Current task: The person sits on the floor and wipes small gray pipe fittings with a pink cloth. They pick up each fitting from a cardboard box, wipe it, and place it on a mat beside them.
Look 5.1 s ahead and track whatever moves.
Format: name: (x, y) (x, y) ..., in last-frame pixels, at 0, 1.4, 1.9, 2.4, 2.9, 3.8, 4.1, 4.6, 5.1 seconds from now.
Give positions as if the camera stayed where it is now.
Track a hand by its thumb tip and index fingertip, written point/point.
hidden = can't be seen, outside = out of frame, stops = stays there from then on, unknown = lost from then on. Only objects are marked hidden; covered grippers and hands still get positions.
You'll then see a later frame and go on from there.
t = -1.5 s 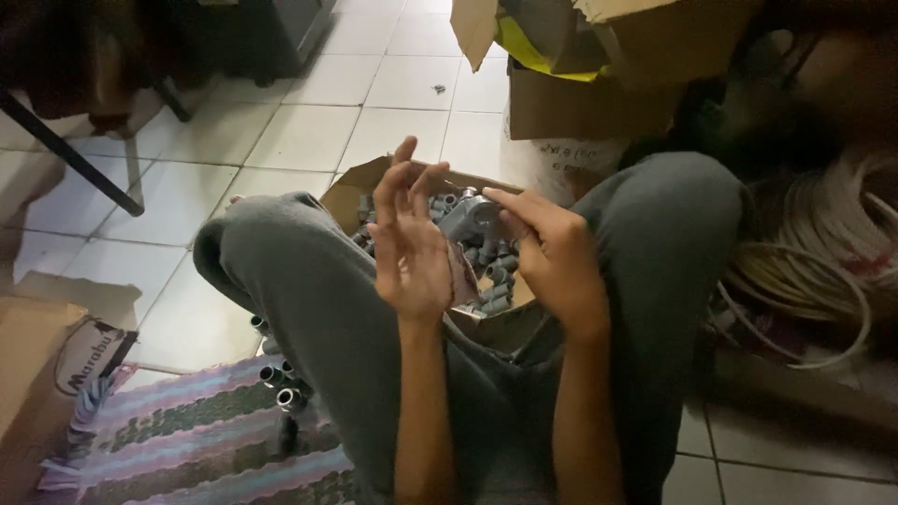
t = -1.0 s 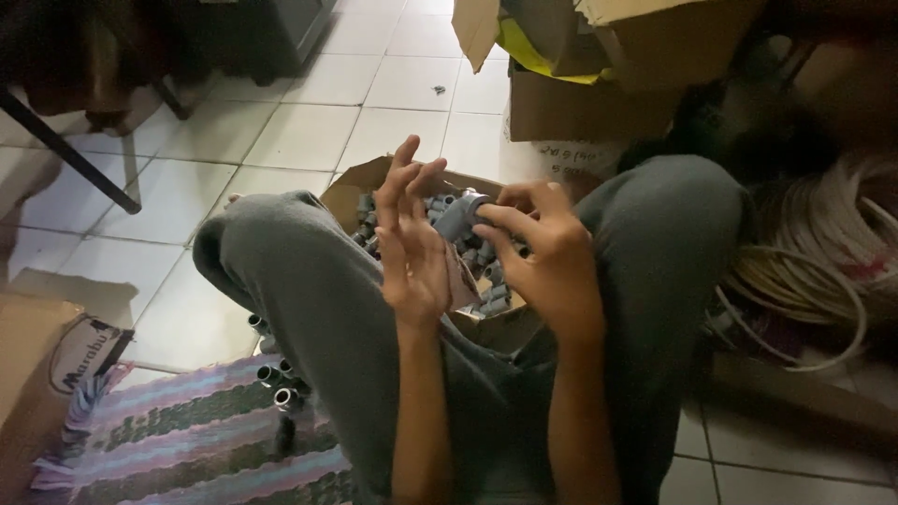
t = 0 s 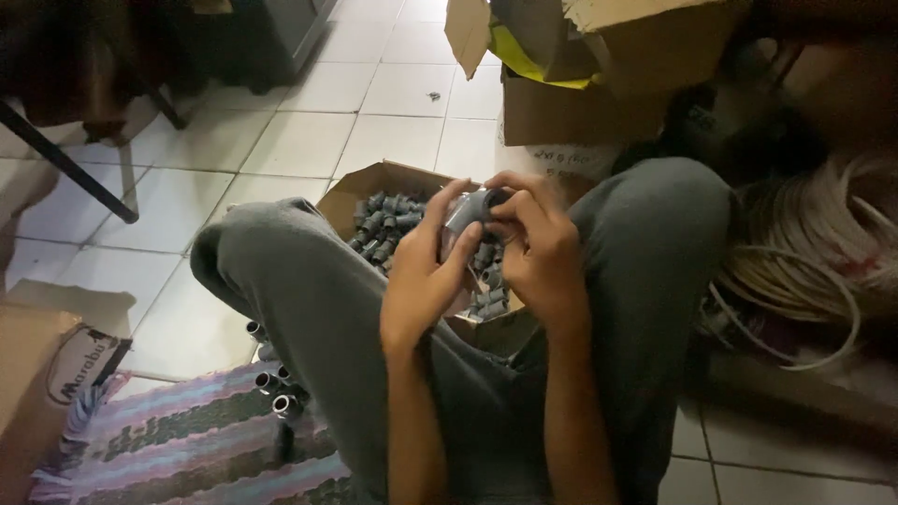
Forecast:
pink cloth: (460, 285) (447, 260) (483, 201) (432, 243) (488, 276) (483, 202) (478, 204) (540, 209) (550, 225)
gray elbow pipe fitting: (473, 210) (446, 204) (420, 203) (452, 199) (461, 227) (443, 224) (455, 238) (504, 256) (518, 291)
left hand: (480, 235)/(466, 180) (458, 217)/(430, 182) (430, 213)/(397, 187) (461, 210)/(432, 187) (488, 222)/(479, 190) (450, 198)/(461, 194) (441, 198)/(453, 194) (492, 224)/(492, 219) (508, 243)/(520, 238)
right hand: (490, 214)/(490, 219) (513, 212)/(519, 219) (540, 188)/(538, 200) (490, 206)/(486, 164) (488, 218)/(483, 217) (485, 163)/(491, 148) (481, 173)/(486, 163) (509, 185)/(511, 189) (535, 200)/(532, 213)

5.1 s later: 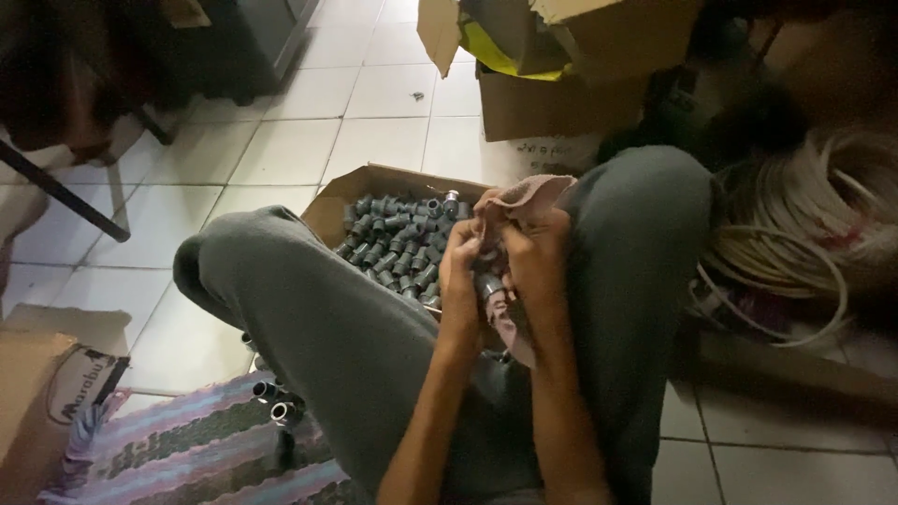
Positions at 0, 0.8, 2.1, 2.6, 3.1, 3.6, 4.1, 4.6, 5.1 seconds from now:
pink cloth: (516, 217) (510, 215) (493, 259) (481, 238) (492, 245) (454, 355) (398, 320) (412, 310) (428, 307)
gray elbow pipe fitting: (490, 285) (482, 341) (439, 250) (441, 219) (446, 218) (436, 224) (454, 225) (469, 232) (458, 226)
left hand: (476, 238)/(489, 233) (463, 297)/(488, 307) (407, 151)/(515, 197) (426, 206)/(455, 171) (422, 207)/(445, 178) (405, 207)/(433, 175) (426, 206)/(457, 180) (451, 213)/(471, 191) (437, 209)/(452, 184)
right hand: (500, 194)/(497, 207) (512, 168)/(505, 176) (451, 256)/(472, 269) (431, 263)/(471, 223) (454, 250)/(467, 207) (496, 380)/(464, 368) (425, 335)/(426, 339) (413, 322)/(414, 315) (413, 311)/(422, 311)

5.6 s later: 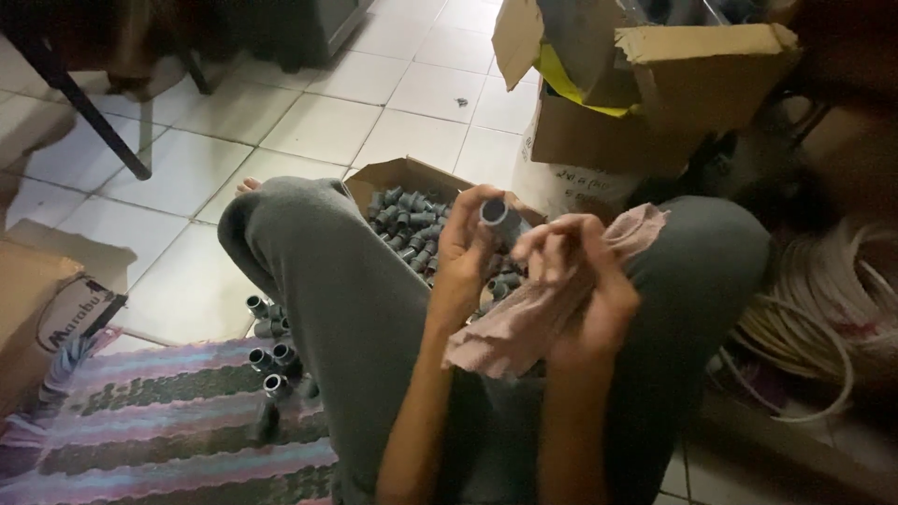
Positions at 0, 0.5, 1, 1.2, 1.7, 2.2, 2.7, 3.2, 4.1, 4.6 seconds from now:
pink cloth: (540, 306) (539, 322) (540, 327) (539, 325) (546, 325) (581, 346) (514, 329) (483, 329) (570, 311) (571, 264)
gray elbow pipe fitting: (504, 224) (513, 237) (515, 239) (512, 235) (512, 241) (395, 217) (178, 306) (231, 373) (243, 376) (243, 376)
left hand: (491, 222)/(502, 193) (502, 232)/(516, 212) (498, 230)/(514, 210) (496, 228)/(504, 202) (489, 239)/(506, 187) (386, 231)/(393, 192) (192, 310)/(179, 297) (240, 359)/(232, 364) (474, 248)/(473, 231) (498, 158)/(491, 152)
right hand: (593, 229)/(552, 227) (611, 226)/(588, 239) (621, 226)/(607, 245) (620, 224)/(604, 238) (612, 234)/(596, 258) (650, 257)/(631, 286) (578, 249)/(545, 261) (526, 251)/(514, 267) (621, 216)/(597, 210) (615, 217)/(561, 207)

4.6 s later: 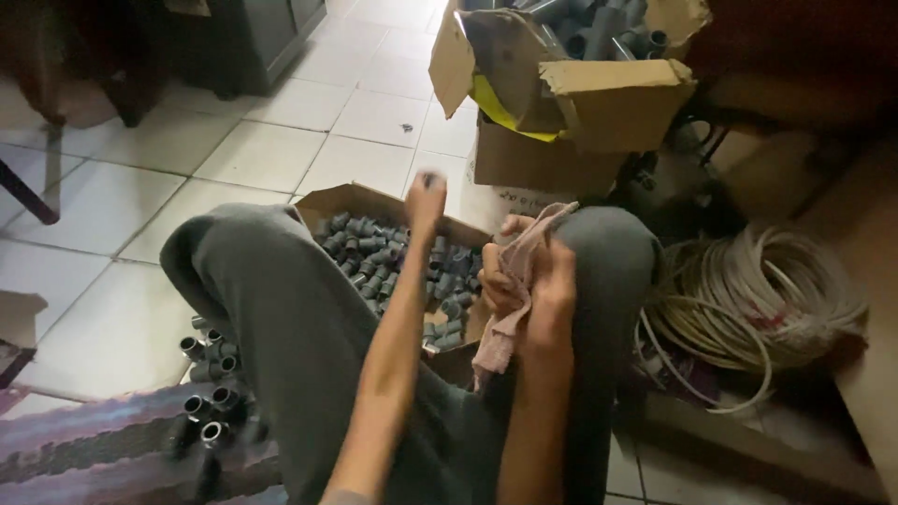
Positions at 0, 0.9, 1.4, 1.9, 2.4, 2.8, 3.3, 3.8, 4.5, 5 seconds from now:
pink cloth: (514, 281) (452, 303) (415, 296) (384, 317) (390, 319) (407, 316) (425, 311) (443, 353) (450, 333) (463, 339)
gray threaded straight pipe fitting: (428, 182) (376, 269) (369, 264) (360, 265) (363, 267) (372, 261) (388, 269) (389, 294) (424, 258) (430, 251)
left hand: (443, 181)/(437, 176) (325, 238)/(397, 239) (322, 234)/(390, 233) (311, 234)/(373, 237) (316, 235)/(385, 249) (323, 231)/(388, 237) (347, 231)/(408, 244) (366, 248)/(419, 275) (371, 247)/(418, 257) (420, 265)/(412, 273)
right hand: (549, 234)/(500, 227) (461, 252)/(448, 246) (405, 262)/(406, 251) (398, 267)/(379, 266) (396, 262)/(397, 251) (408, 264)/(390, 254) (419, 259)/(416, 247) (413, 299)/(415, 282) (448, 270)/(448, 252) (465, 268)/(451, 232)

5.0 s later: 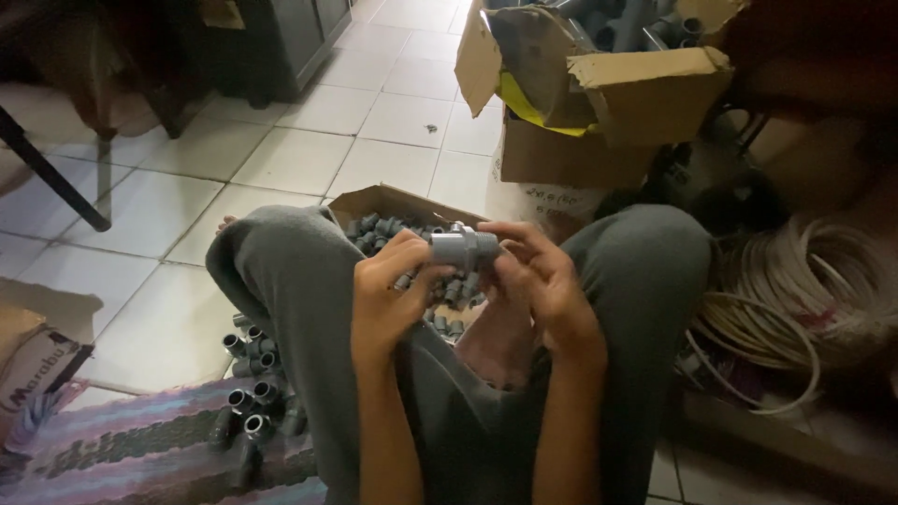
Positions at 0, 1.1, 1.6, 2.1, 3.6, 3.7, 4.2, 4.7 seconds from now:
pink cloth: (498, 334) (493, 307) (497, 303) (425, 242) (396, 231) (393, 230) (306, 256) (436, 243)
gray threaded straight pipe fitting: (464, 248) (481, 248) (479, 242) (481, 247) (498, 240) (495, 238) (537, 228) (469, 223)
left hand: (456, 262)/(448, 270) (472, 283)/(457, 290) (433, 256)/(442, 261) (357, 234)/(363, 236) (384, 248)/(368, 192) (426, 249)/(401, 188) (345, 240)/(356, 242) (452, 249)/(425, 184)
right hand: (500, 265)/(485, 229) (507, 233)/(481, 217) (506, 235)/(492, 220) (496, 250)/(497, 229) (514, 254)/(520, 224) (510, 256)/(515, 225) (561, 240)/(556, 215) (457, 253)/(486, 207)

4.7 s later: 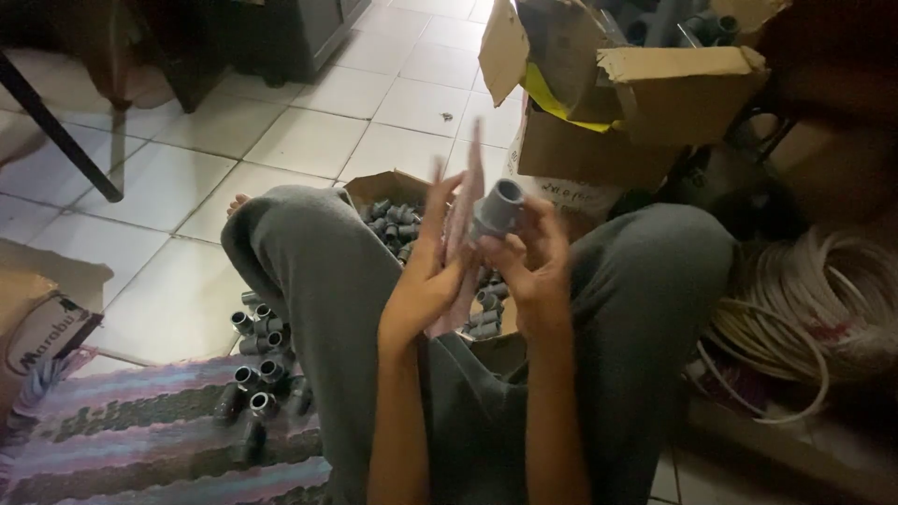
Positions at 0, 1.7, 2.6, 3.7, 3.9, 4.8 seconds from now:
pink cloth: (462, 231) (516, 277) (608, 295) (603, 257) (607, 260) (629, 263)
gray threaded straight pipe fitting: (497, 213) (193, 386) (207, 381) stops
left hand: (476, 239)/(455, 171) (213, 387)/(204, 374) (486, 299)/(479, 291) (252, 213)/(253, 204) (223, 204)/(238, 189) (494, 292)/(487, 278)
right hand: (482, 244)/(514, 198) (547, 327)/(528, 332) (715, 328)/(702, 284) (612, 252)/(630, 212) (614, 252)/(630, 212) (642, 258)/(664, 211)

